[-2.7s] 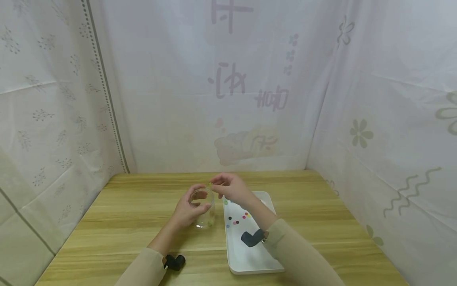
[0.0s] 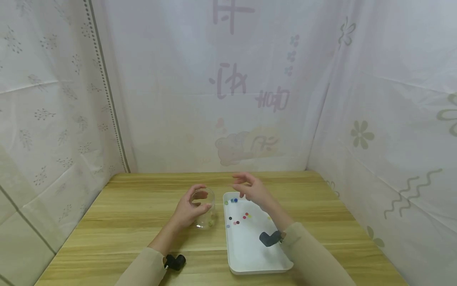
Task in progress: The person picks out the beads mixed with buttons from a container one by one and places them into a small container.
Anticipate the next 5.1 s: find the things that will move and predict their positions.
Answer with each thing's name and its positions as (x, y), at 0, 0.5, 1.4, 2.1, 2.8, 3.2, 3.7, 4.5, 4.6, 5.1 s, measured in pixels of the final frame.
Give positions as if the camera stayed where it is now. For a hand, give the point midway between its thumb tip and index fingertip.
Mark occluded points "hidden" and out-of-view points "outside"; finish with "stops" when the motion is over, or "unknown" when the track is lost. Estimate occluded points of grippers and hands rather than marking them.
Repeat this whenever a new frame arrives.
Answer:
right hand: (240, 182) (246, 185) (240, 198) (235, 204) (235, 207) (235, 209) (235, 209) (235, 208) (235, 208) (236, 203)

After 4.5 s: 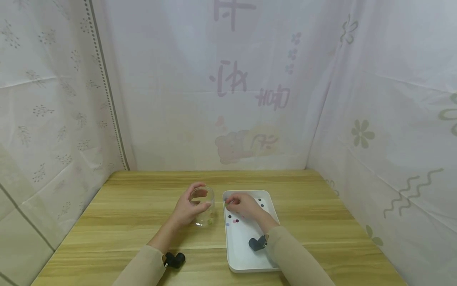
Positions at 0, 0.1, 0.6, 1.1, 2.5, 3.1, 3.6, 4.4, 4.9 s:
light green bead: (226, 202) (225, 202) (227, 199) (228, 192) (225, 181) (217, 176) (208, 180) (202, 183) hidden
right hand: (234, 207) (234, 206) (236, 201) (236, 195) (232, 182) (225, 178) (215, 181) (210, 185) (211, 183)

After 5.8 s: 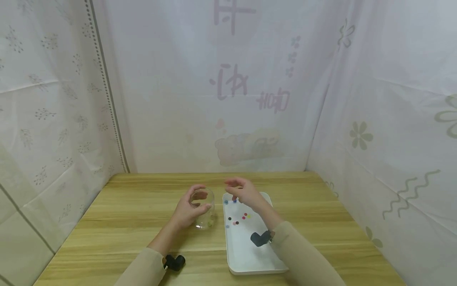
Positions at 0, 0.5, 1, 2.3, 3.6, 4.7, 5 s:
light blue bead: (226, 202) (226, 202) (226, 202) (225, 206) (228, 199) (232, 186) (234, 180)
right hand: (233, 187) (238, 191) (235, 201) (234, 209) (235, 202) (239, 188) (240, 183)

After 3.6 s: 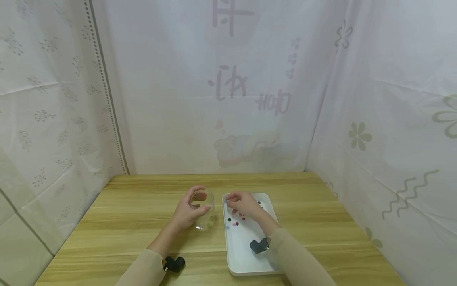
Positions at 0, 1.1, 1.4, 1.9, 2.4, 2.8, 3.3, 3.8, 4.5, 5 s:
light blue bead: (227, 200) (231, 187) (233, 182) (229, 179) (221, 178) (215, 179) (209, 180) (204, 183) (202, 183) hidden
right hand: (235, 203) (238, 189) (240, 184) (235, 181) (227, 180) (222, 181) (216, 182) (211, 185) (208, 185) (213, 183)

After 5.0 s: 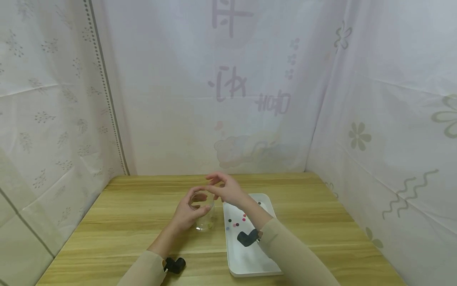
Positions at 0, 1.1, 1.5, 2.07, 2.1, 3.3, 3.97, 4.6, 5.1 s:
dark blue bead: (235, 202) (235, 202) (235, 202) (234, 202) (234, 202) (226, 208) (226, 208) (226, 213) (226, 213)
right hand: (213, 184) (236, 191) (238, 196) (242, 203) (242, 203) (238, 207) (235, 211) (234, 214) (235, 214)

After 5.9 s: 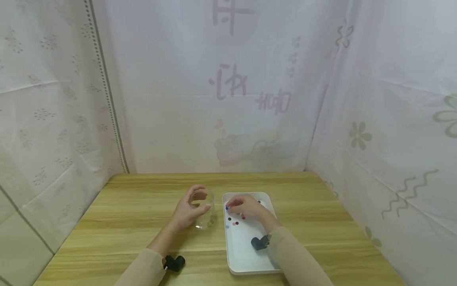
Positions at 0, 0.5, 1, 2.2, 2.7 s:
dark blue bead: (227, 207) (230, 204) (233, 195) (224, 181) (214, 183)
right hand: (235, 210) (238, 207) (241, 198) (231, 183) (221, 185)

